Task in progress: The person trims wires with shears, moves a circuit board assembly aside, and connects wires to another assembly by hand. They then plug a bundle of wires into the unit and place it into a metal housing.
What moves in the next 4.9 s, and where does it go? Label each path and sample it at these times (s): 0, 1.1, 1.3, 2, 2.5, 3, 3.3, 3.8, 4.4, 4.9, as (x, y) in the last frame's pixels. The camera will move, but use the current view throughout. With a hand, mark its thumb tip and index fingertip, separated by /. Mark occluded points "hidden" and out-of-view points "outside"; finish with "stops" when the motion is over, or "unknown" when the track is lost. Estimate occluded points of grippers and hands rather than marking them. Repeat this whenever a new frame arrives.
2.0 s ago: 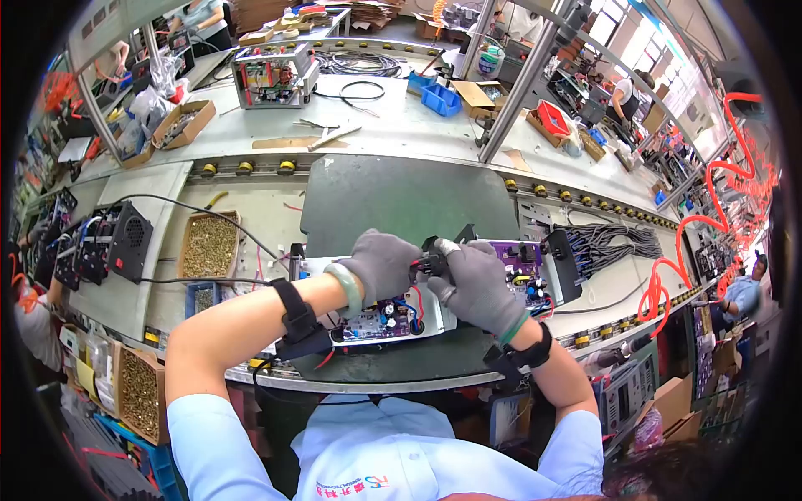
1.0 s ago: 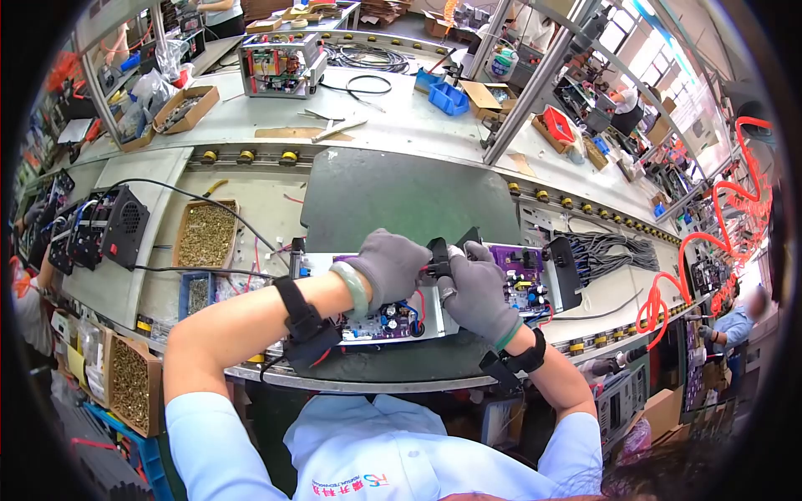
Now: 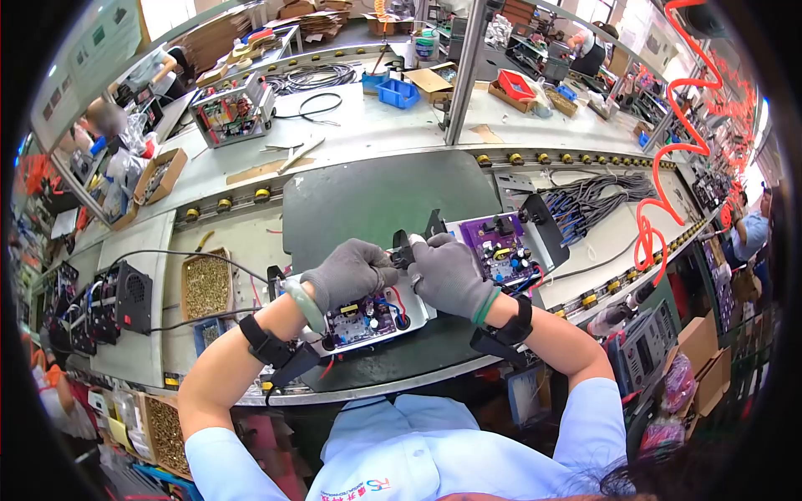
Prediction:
metal chassis with purple circuit board: (355, 308) (346, 314) (346, 312) (278, 310) (278, 310) (278, 310) (278, 310) (278, 310) (269, 314) (264, 315)
metal chassis with purple circuit board: (501, 250) (501, 250) (501, 250) (499, 250) (441, 266) (418, 272) stops
dark green conveyor pallet: (395, 250) (395, 250) (395, 250) (395, 250) (395, 250) (395, 250) (395, 250) (395, 250) (344, 263) (348, 260)
left hand: (395, 272)/(390, 272) (382, 269)/(376, 269) (384, 269)/(380, 268) (464, 265)/(440, 227) (398, 303)/(388, 246) (377, 302)/(360, 259) (377, 303)/(362, 261) (171, 376)/(163, 364) (244, 371)/(241, 360) (244, 372)/(233, 355)
right hand: (417, 272)/(417, 242) (414, 272)/(415, 240) (413, 274)/(413, 239) (545, 209)/(555, 197) (484, 257)/(502, 233) (452, 203)/(443, 199) (441, 232)/(433, 228) (444, 231)/(431, 232) (445, 230)/(427, 224) (436, 228)/(422, 221)

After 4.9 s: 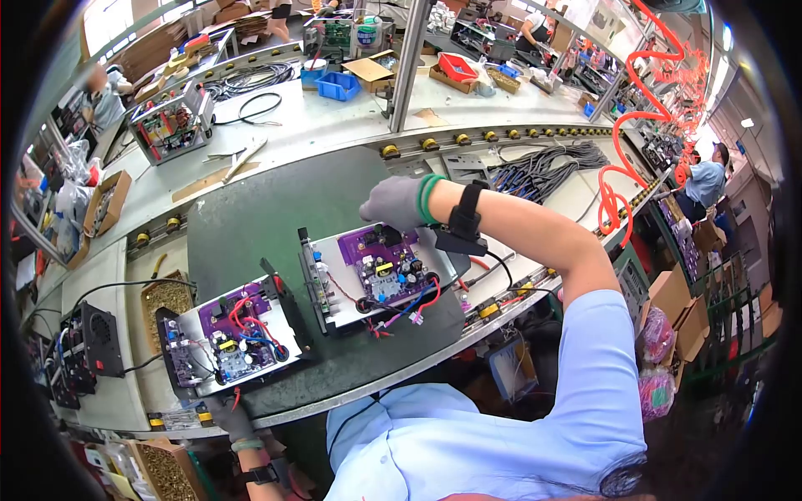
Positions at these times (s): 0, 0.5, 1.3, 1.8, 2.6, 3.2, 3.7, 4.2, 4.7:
left hand: (224, 397)/(210, 382) (140, 402)/(112, 385) (405, 266)/(400, 262) (420, 257)/(415, 255) (402, 319)/(401, 291) (408, 285)/(403, 250) (440, 256)/(429, 262) (426, 256)/(441, 291) (389, 310)/(387, 286)
right hand: (395, 218)/(379, 213) (426, 311)/(409, 305) (423, 261)/(419, 254) (428, 248)/(433, 246) (409, 257)/(410, 260) (423, 272)/(427, 253) (426, 257)/(426, 252) (431, 253)/(432, 247) (418, 248)/(419, 247)

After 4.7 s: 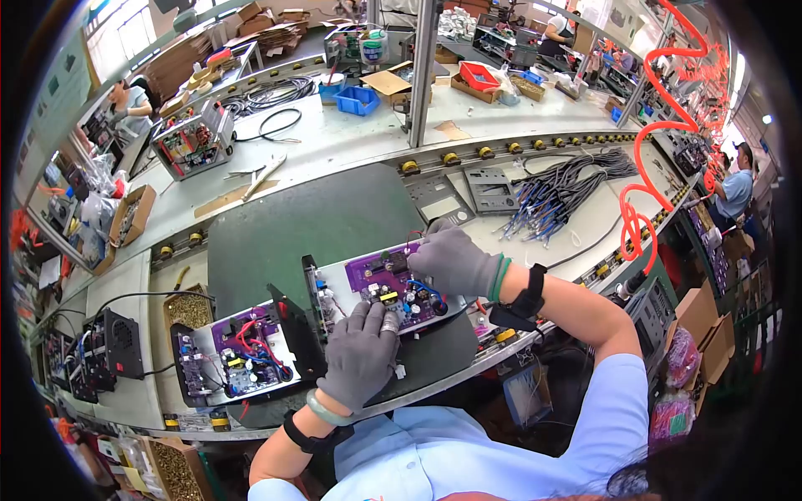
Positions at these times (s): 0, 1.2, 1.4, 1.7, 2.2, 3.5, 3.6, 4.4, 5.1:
left hand: (391, 340)/(389, 316) (374, 384)/(382, 356) (389, 385)/(396, 358) (399, 339)/(402, 330) (337, 291)/(328, 289) (343, 265)/(339, 261) (343, 263)/(338, 259) (328, 290)/(330, 282) (314, 301)/(302, 298)
right hand: (426, 275)/(427, 274) (427, 356)/(405, 347) (398, 347)/(390, 341) (374, 308)/(372, 298) (365, 322)/(363, 316) (356, 335)/(357, 334) (354, 336)/(354, 334) (331, 304)/(334, 297) (346, 289)/(340, 284)

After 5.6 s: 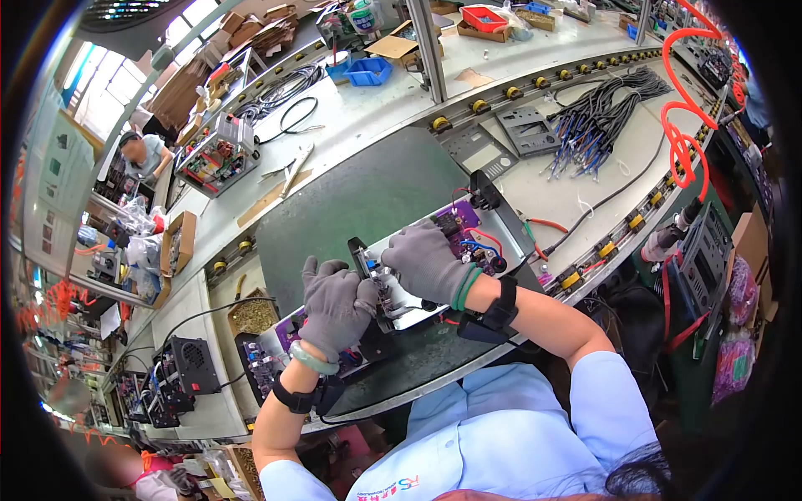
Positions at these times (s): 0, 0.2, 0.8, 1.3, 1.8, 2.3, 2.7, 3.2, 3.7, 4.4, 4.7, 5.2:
metal chassis with purple circuit board: (293, 351) (293, 351) (293, 351) (293, 351) (293, 351) (293, 351) (293, 351) (323, 347) (377, 314) (421, 292) stops
metal chassis with purple circuit board: (434, 258) (434, 258) (434, 258) (434, 258) (434, 258) (434, 258) (429, 270) (480, 237) (536, 179) stops
dark green conveyor pallet: (372, 250) (372, 250) (372, 250) (372, 250) (372, 250) (372, 250) (372, 250) (370, 259) (395, 253) (431, 231) stops
pile of red wires with white connectors: hidden hidden hidden hidden hidden hidden hidden (269, 399) (269, 399) (331, 332) (316, 320) (314, 316)
left hand: (368, 284)/(357, 293) (370, 282)/(358, 290) (388, 293)/(376, 283) (375, 300)/(352, 273) (376, 299)/(360, 288) (377, 299)/(360, 290) (253, 383)/(230, 372) (328, 389)/(289, 380) (370, 391)/(331, 366) (397, 344)/(399, 318) (334, 336)/(317, 321) (357, 308)/(357, 281)
right hand: (402, 267)/(397, 264) (397, 274)/(395, 269) (398, 286)/(395, 275) (379, 262)/(385, 261) (381, 270)/(385, 267) (379, 274)/(385, 279) (397, 266)/(395, 270) (444, 234)/(430, 229) (504, 208)/(497, 194) (515, 200)/(505, 187) (508, 202)/(499, 189) (506, 201)/(498, 195)

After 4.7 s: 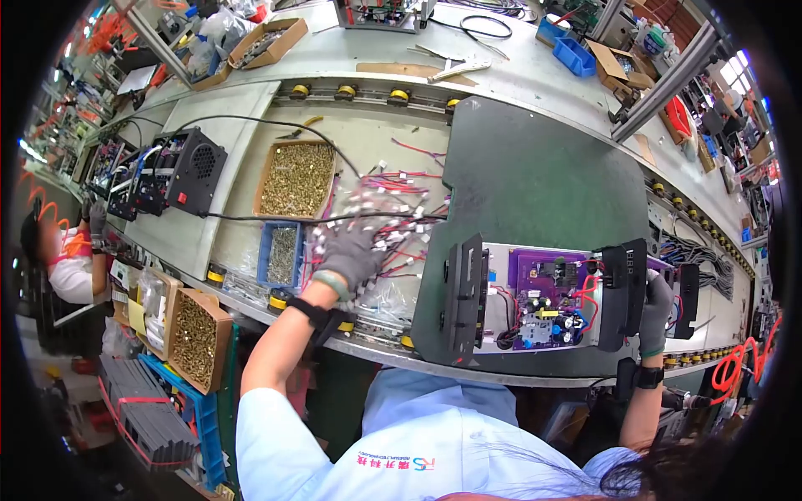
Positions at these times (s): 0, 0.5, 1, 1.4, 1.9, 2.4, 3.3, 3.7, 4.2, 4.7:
metal chassis with purple circuit board: (668, 298) (668, 298) (668, 298) (668, 298) (668, 298) (655, 296) (605, 290) (618, 294) stops
dark green conveyor pallet: (533, 232) (533, 232) (533, 232) (533, 232) (533, 232) (539, 232) (492, 222) (514, 218) stops
pile of red wires with white connectors: (376, 222) (385, 220) (390, 215) (382, 241) (380, 240) (380, 240) (380, 240) hidden hidden hidden
short wire with white connectors: hidden hidden hidden hidden (362, 281) (356, 266) (299, 271) (581, 370) (624, 273) (617, 275)
left hand: (383, 252)/(375, 223) (432, 245)/(450, 219) (457, 189)/(461, 162) (404, 200)/(386, 194) (365, 282)/(357, 273) (358, 270)/(351, 261) (295, 269)/(298, 254) (566, 362)/(589, 342) (617, 265)/(616, 260) (616, 268)/(607, 266)
right hand: (637, 284)/(641, 270) (639, 284)/(640, 276) (625, 290)/(636, 280) (631, 287)/(638, 275) (637, 288)/(640, 272) (689, 286)/(698, 267) (611, 292)/(633, 262) (587, 382)/(613, 352) (680, 282)/(694, 262) (649, 280)/(660, 253)

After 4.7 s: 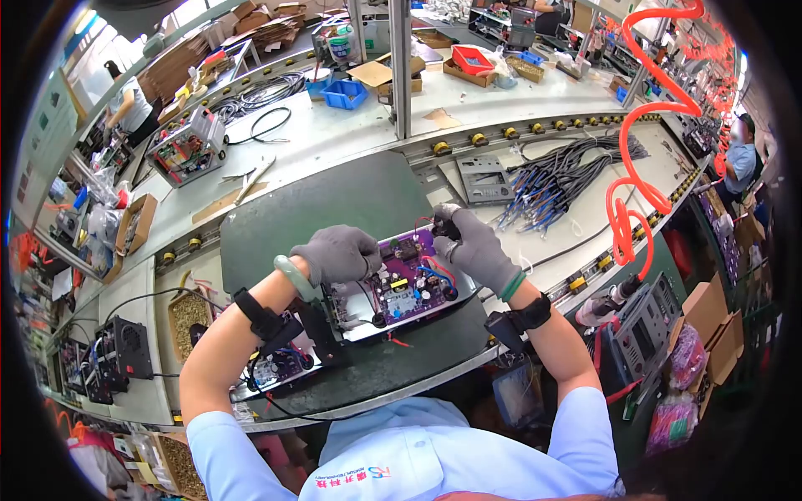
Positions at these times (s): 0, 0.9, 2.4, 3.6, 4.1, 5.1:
short wire with white connectors: (378, 267) (384, 260) (329, 273) (336, 314) stops
left hand: (376, 262)/(374, 264) (383, 269)/(370, 273) (329, 287)/(313, 279) (328, 289)/(312, 301) (300, 302)/(293, 306) (269, 308)/(261, 314)
right hand: (437, 241)/(438, 209) (440, 242)/(438, 213) (353, 261)/(347, 259) (355, 253)/(344, 243) (433, 265)/(428, 268) (476, 309)/(473, 306)

